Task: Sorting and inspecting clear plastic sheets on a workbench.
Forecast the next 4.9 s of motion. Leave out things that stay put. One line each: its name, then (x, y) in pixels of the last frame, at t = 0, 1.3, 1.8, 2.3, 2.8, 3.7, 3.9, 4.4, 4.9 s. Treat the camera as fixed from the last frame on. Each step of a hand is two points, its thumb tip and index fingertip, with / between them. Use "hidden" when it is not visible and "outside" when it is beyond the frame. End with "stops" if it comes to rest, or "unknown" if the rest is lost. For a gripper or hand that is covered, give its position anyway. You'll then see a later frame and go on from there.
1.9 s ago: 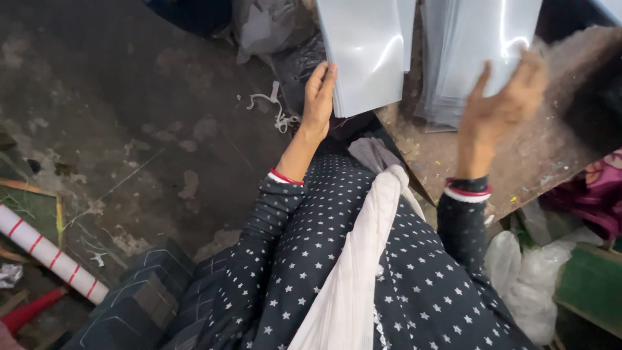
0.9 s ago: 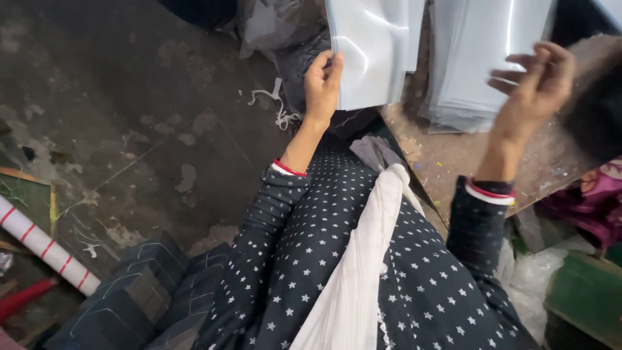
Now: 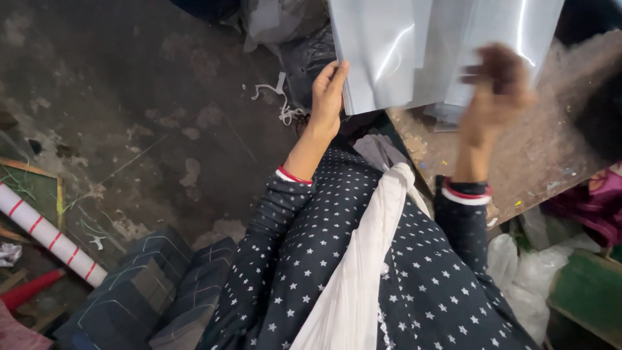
neat stack of clear plastic sheets: (375, 44) (372, 42) (376, 37) (379, 38) (385, 36) (403, 13) outside outside outside
clear plastic sheet: hidden hidden (386, 36) (391, 37) (393, 35) (511, 42) (513, 39) (514, 42) (510, 44)
left hand: (345, 64)/(354, 64) (347, 57)/(354, 53) (355, 56)/(362, 52) (359, 55)/(366, 53) (365, 55)/(372, 54) (360, 20)/(353, 21) (408, 89)/(413, 20) (417, 78)/(434, 38) (405, 35)/outside
right hand: (483, 60)/(491, 48) (559, 46)/(561, 37) (359, 68)/(384, 39) (366, 60)/(388, 40) (374, 62)/(394, 37) (553, 63)/(572, 53) (547, 62)/(547, 62) (549, 65)/(529, 72) (544, 64)/(522, 81)

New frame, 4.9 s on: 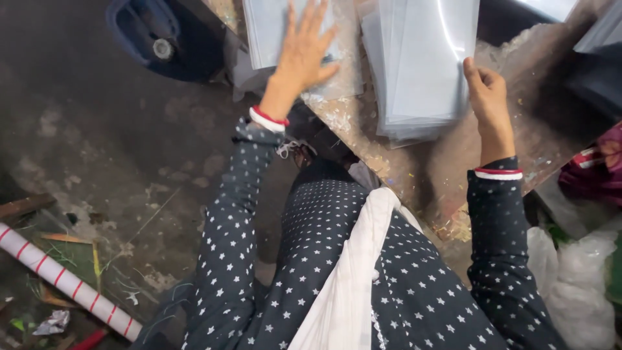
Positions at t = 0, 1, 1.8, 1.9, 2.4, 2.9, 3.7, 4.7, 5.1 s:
neat stack of clear plastic sheets: (286, 17) (306, 7) stops
thick bundle of clear plastic sheets: (425, 58) (427, 63) (558, 117) (572, 130) (505, 140) (502, 140) (577, 162) (564, 137) (603, 179)
left hand: (339, 66)/(337, 25) (389, 91)/(369, 66) (388, 86)/(382, 58) (387, 87)/(382, 57) (388, 113)/(375, 86) (384, 137)/(378, 115) (510, 155)/(518, 112) (523, 144)/(533, 105) (563, 189)/(574, 138)
right hand: (468, 61)/(459, 78) (437, 67)/(456, 44) (553, 148)/(581, 126) (563, 164)/(597, 141) (495, 154)/(555, 126) (480, 164)/(534, 117) (514, 163)/(544, 153) (516, 159)/(591, 124) (473, 115)/(520, 80)

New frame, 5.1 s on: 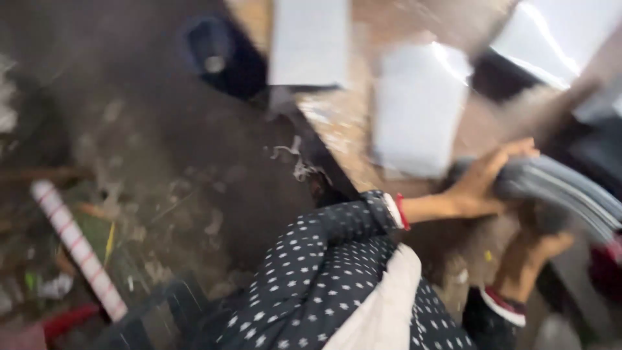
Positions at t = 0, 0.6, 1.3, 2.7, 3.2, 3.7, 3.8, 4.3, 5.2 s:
thick bundle of clear plastic sheets: (554, 192) (514, 163) (546, 159) (536, 12) (533, 12) (531, 5) stops
bundle of clear plastic sheets: (420, 109) (420, 109) (420, 109) (420, 109) (420, 109) (420, 109) (420, 109) (397, 83) (401, 81)
left hand: (523, 203)/(526, 151) (512, 174)/(514, 132) (479, 165)/(489, 133) (530, 42)/(497, 53) (514, 65)/(477, 39) (444, 115)/(443, 87) (403, 117)/(399, 92) (378, 118)/(358, 91) (374, 111)/(362, 83)
right hand: (439, 129)/(483, 98) (370, 116)/(383, 91) (494, 168)/(516, 158) unknown

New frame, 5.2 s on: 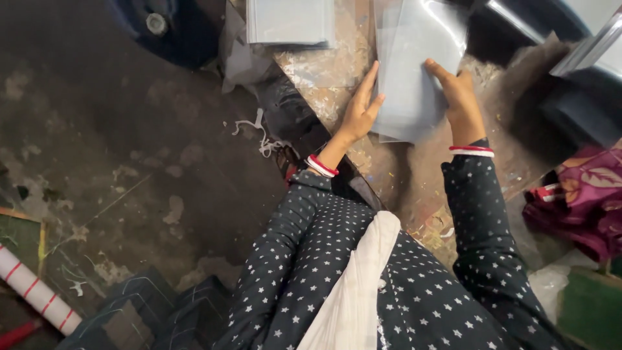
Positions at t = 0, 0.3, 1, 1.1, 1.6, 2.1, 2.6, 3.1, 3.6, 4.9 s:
bundle of clear plastic sheets: (418, 66) (416, 63) (423, 77) (422, 81) (438, 60) (483, 86) (480, 81) (497, 81) (484, 84) outside
left hand: (384, 95)/(376, 62) (382, 89)/(374, 58) (370, 96)/(354, 69) (375, 100)/(359, 75) (420, 99)/(412, 64) (441, 97)/(434, 54) (444, 95)/(431, 44) (462, 99)/(450, 28) (432, 96)/(434, 57) unknown
right hand: (431, 61)/(439, 63) (424, 63)/(433, 48) (416, 87)/(449, 32) (417, 84)/(446, 34) (437, 87)/(457, 58) (450, 96)/(475, 71) (461, 90)/(490, 66) (478, 101)/(498, 64) (452, 97)/(478, 74) outside

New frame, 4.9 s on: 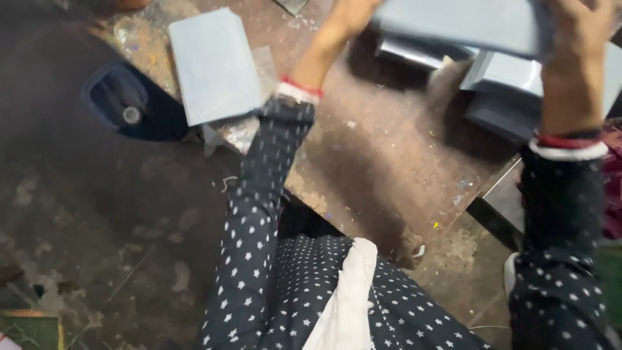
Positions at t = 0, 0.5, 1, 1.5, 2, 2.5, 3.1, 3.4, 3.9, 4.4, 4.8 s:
neat stack of clear plastic sheets: (215, 66) (215, 66) (215, 66) (215, 66) (283, 96) (270, 105) (265, 110) (260, 134) (258, 165) (255, 169) (235, 178)
bundle of clear plastic sheets: (462, 19) (452, 7) (431, 55) (431, 55) hidden hidden hidden hidden hidden hidden hidden
clear plastic sheet: hidden hidden hidden hidden (240, 164) (296, 177) (241, 209) stops
clear plastic sheet: hidden hidden hidden hidden hidden hidden hidden hidden (262, 162) (288, 155) (291, 156)
right hand: outside (488, 5)/(490, 3) unknown

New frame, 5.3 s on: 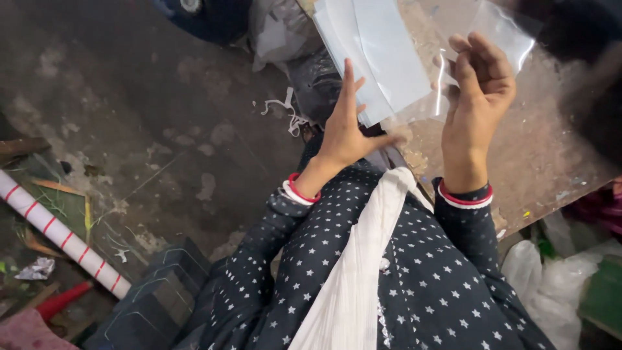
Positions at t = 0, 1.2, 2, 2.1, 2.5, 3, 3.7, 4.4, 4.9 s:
clear plastic sheet: (400, 58) (319, 13) (478, 66) (478, 66) (478, 66) hidden hidden hidden hidden
clear plastic sheet: hidden hidden hidden hidden (370, 51) (479, 58) stops
left hand: (401, 137)/(344, 61) (295, 39)/(297, 43) (350, 94)/(342, 83) (352, 96)/(340, 80) (358, 98)/(340, 74) (360, 97)/(343, 71) (354, 98)/(339, 72) (359, 100)/(335, 77) (356, 97)/(331, 75)
right hand: (465, 56)/(472, 37) (447, 86)/(462, 70) (490, 113)/(524, 105) (467, 102)/(488, 93) (416, 83)/(422, 65) (475, 92)/(498, 75) (384, 92)/(403, 61) (364, 109)/(379, 72) (369, 99)/(379, 75)

